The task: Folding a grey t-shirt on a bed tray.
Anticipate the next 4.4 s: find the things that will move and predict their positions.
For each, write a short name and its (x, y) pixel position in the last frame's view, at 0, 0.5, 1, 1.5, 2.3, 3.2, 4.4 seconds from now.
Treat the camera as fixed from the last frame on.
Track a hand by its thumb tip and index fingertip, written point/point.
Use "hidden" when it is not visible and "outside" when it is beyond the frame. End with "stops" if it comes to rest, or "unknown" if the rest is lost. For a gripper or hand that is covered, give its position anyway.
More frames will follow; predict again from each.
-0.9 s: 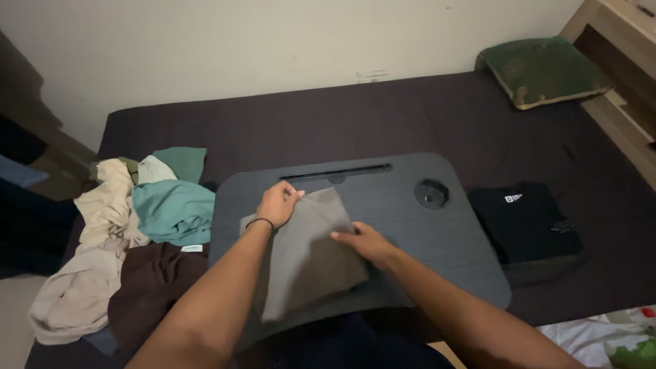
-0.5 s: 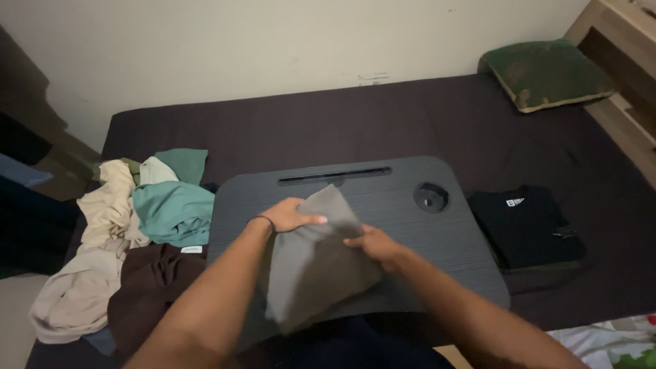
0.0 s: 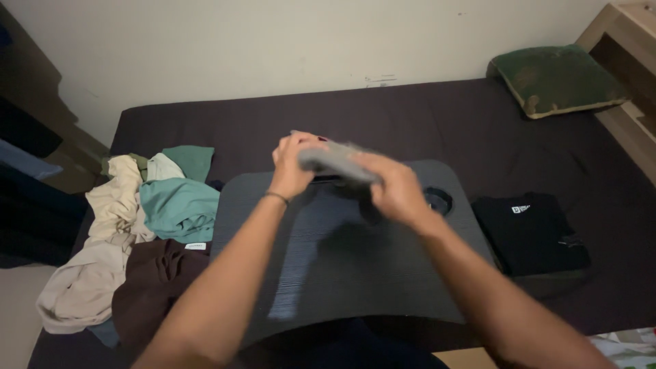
folded grey t-shirt: (338, 163) (347, 213) (351, 217) (353, 248) (351, 245) (351, 241) (367, 234)
left hand: (319, 169)/(324, 153) (298, 208)/(297, 202) (309, 203)/(306, 205) (307, 202)/(306, 201) (327, 198)/(309, 197) (318, 198)/(314, 194) (346, 200)/(344, 198)
right hand: (375, 182)/(355, 158) (377, 210)/(378, 200) (394, 214)/(399, 209) (381, 208)/(389, 188) (405, 208)/(411, 208) (365, 228)/(384, 202) (406, 229)/(419, 228)

